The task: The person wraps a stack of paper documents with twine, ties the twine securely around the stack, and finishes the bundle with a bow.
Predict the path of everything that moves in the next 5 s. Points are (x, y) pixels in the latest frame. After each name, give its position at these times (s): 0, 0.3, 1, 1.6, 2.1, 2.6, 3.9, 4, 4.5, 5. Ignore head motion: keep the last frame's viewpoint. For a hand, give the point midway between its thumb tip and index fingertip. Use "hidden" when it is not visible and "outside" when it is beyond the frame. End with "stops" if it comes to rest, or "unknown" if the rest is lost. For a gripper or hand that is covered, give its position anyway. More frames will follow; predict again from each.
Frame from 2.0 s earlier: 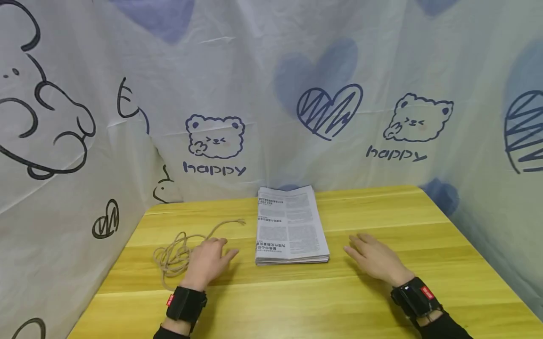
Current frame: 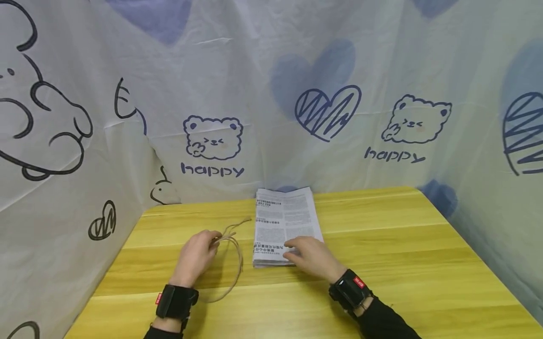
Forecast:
tan twine: (231, 241) (245, 232) (271, 232) (269, 232) (273, 225) (267, 236) (282, 268) (282, 269) (281, 266) (296, 250)
left hand: (222, 237) (232, 230) (261, 230) (242, 223) (222, 221) (191, 223) (248, 253) (248, 253) (242, 247) (225, 251)
right hand: (281, 246) (273, 243) (272, 229) (300, 214) (346, 206) (387, 199) (330, 256) (331, 258) (352, 250) (386, 233)

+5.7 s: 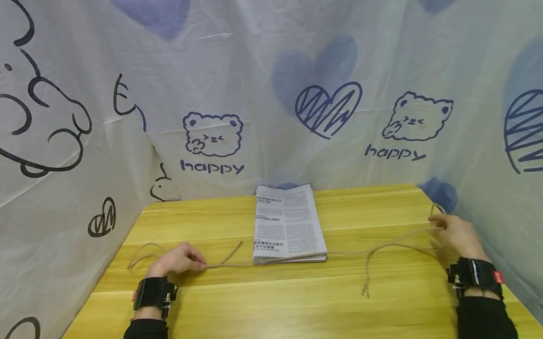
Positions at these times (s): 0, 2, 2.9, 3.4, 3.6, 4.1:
tan twine: (310, 255) (288, 269) stops
left hand: (209, 261) (190, 224) (236, 266) (238, 262) (236, 262) (231, 263)
right hand: (416, 223) (421, 230) (397, 222) (340, 246) (340, 253) (345, 258)

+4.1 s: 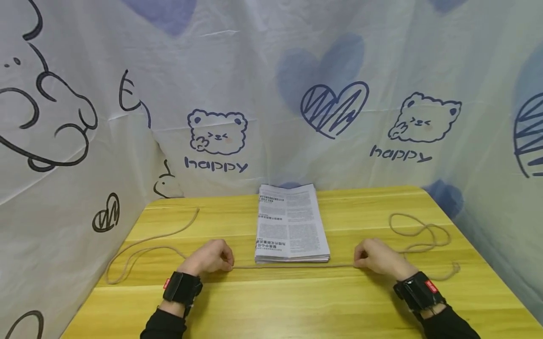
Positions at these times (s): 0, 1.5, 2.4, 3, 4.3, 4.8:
tan twine: (292, 266) (179, 251) stops
stack of printed papers: (290, 222) (291, 221) (290, 221) (291, 220) (294, 228) (295, 239)
left hand: (233, 262) (261, 228) (269, 224) (270, 221) (268, 227) (270, 237)
right hand: (348, 259) (315, 229) (316, 226) (316, 226) (314, 224) (316, 235)

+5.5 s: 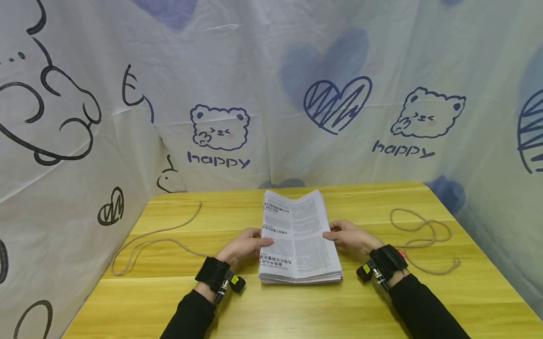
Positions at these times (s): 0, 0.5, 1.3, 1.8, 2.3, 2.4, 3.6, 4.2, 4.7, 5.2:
tan twine: (182, 245) (182, 245) (182, 245) (255, 248) (255, 246) (254, 246) (252, 240) (255, 231) (259, 225) (302, 201)
stack of printed papers: (298, 236) (297, 241) (297, 247) stops
left hand: (272, 236) (269, 243) (256, 246) (252, 243) (255, 238) (254, 238) (243, 226) (256, 207) (267, 198) (282, 195)
right hand: (319, 232) (325, 233) (326, 233) (327, 235) (325, 233) (325, 233) (337, 221) (332, 208) (325, 205) (298, 206)

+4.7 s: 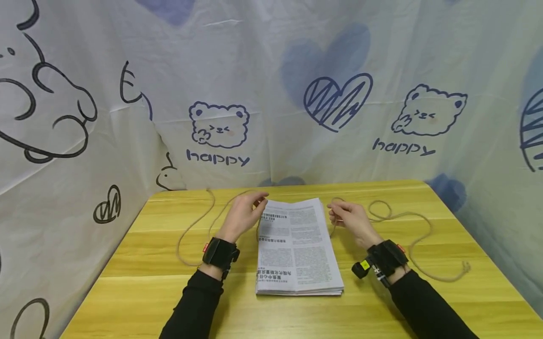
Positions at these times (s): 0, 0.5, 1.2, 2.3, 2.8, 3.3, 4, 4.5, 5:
tan twine: (259, 223) (301, 199) (288, 210) (287, 210) (284, 215) (282, 216) (282, 217) (284, 216) (280, 217)
left hand: (267, 197) (282, 193) (288, 198) (281, 205) (276, 224) (272, 217) (271, 215) (275, 215) (267, 205)
right hand: (325, 204) (297, 205) (284, 207) (284, 201) (287, 203) (286, 203) (293, 201) (295, 201) (300, 201)

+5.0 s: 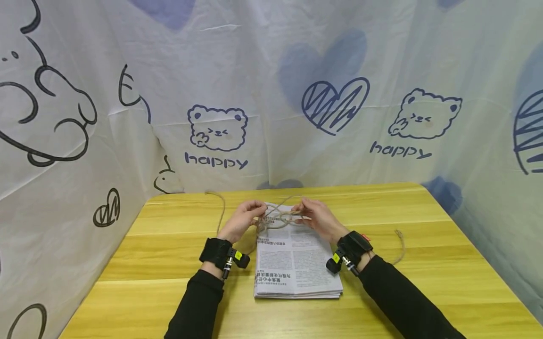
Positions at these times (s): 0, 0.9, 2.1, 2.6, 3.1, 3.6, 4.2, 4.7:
tan twine: (278, 219) (285, 225) (285, 226) (285, 232) stops
left hand: (265, 207) (246, 216) (216, 197) (204, 219) (243, 225) (253, 224) (188, 197) (201, 219)
right hand: (298, 203) (361, 191) (378, 198) (378, 200) (376, 201) (376, 201) (379, 202) (367, 202)

